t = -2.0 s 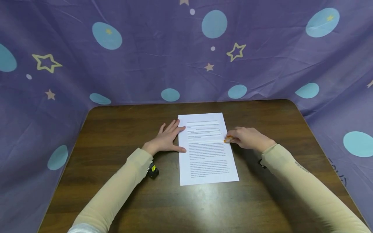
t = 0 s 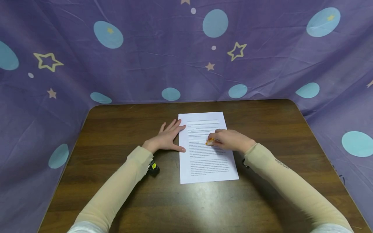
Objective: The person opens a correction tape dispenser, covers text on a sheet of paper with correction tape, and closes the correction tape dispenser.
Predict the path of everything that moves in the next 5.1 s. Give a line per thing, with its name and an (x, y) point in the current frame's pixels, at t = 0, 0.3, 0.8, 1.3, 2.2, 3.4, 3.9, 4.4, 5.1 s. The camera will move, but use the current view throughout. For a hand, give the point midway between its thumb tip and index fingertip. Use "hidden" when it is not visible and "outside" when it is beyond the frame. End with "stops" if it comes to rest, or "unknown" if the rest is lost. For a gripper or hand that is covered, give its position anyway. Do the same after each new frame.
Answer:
orange correction tape dispenser: (210, 142) (209, 142) (214, 141) (222, 141) (228, 140) (199, 142) (192, 143) (192, 144) (199, 144)
right hand: (207, 144) (207, 144) (212, 143) (220, 142) (227, 141) (196, 143) (190, 144) (190, 145) (198, 145)

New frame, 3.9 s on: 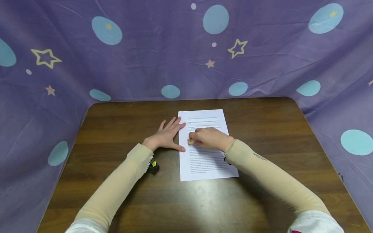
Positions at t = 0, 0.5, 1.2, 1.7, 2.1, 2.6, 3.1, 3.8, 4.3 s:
orange correction tape dispenser: (192, 141) (191, 142) (199, 142) (206, 141) (212, 140) (218, 139) (228, 139) (225, 138) (218, 141)
right hand: (190, 142) (190, 143) (198, 143) (205, 142) (211, 141) (219, 140) (226, 140) (224, 140) (216, 143)

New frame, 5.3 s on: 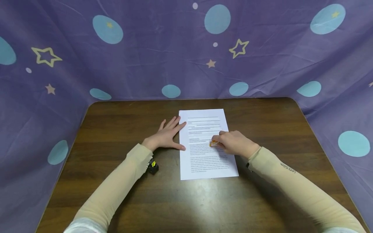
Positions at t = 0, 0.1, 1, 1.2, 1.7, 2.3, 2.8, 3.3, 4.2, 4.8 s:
orange correction tape dispenser: (214, 143) (214, 143) (228, 141) (230, 141) (228, 141) (205, 144) (195, 146) (193, 146) (195, 146) (202, 146)
right hand: (213, 144) (214, 144) (227, 143) (229, 142) (227, 143) (204, 145) (194, 146) (192, 148) (195, 147) (201, 148)

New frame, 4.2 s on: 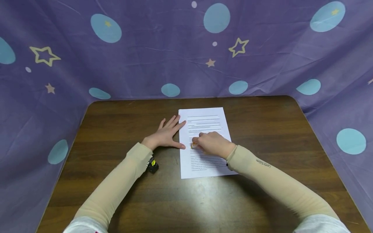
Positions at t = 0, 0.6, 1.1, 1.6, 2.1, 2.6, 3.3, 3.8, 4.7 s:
orange correction tape dispenser: (195, 145) (202, 145) (210, 144) (218, 143) (226, 142) (229, 142) (227, 141) (211, 144) (207, 145)
right hand: (194, 147) (200, 147) (210, 145) (218, 144) (224, 144) (228, 143) (226, 142) (210, 146) (206, 146)

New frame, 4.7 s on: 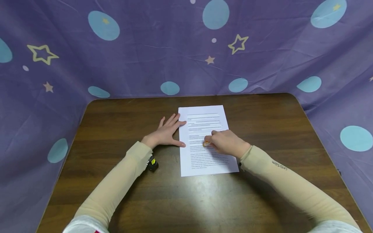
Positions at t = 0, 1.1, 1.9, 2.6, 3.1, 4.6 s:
orange correction tape dispenser: (207, 143) (224, 142) (229, 141) (205, 142) (196, 146) (193, 146)
right hand: (206, 144) (223, 143) (228, 142) (204, 144) (195, 147) (192, 146)

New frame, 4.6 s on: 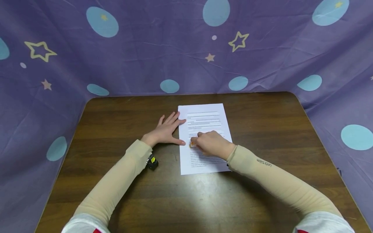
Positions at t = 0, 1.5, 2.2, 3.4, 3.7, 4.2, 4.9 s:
orange correction tape dispenser: (193, 144) (218, 142) (230, 141) (231, 139) (227, 138) (219, 139) (206, 140)
right hand: (191, 145) (216, 143) (229, 142) (230, 140) (226, 139) (218, 140) (205, 141)

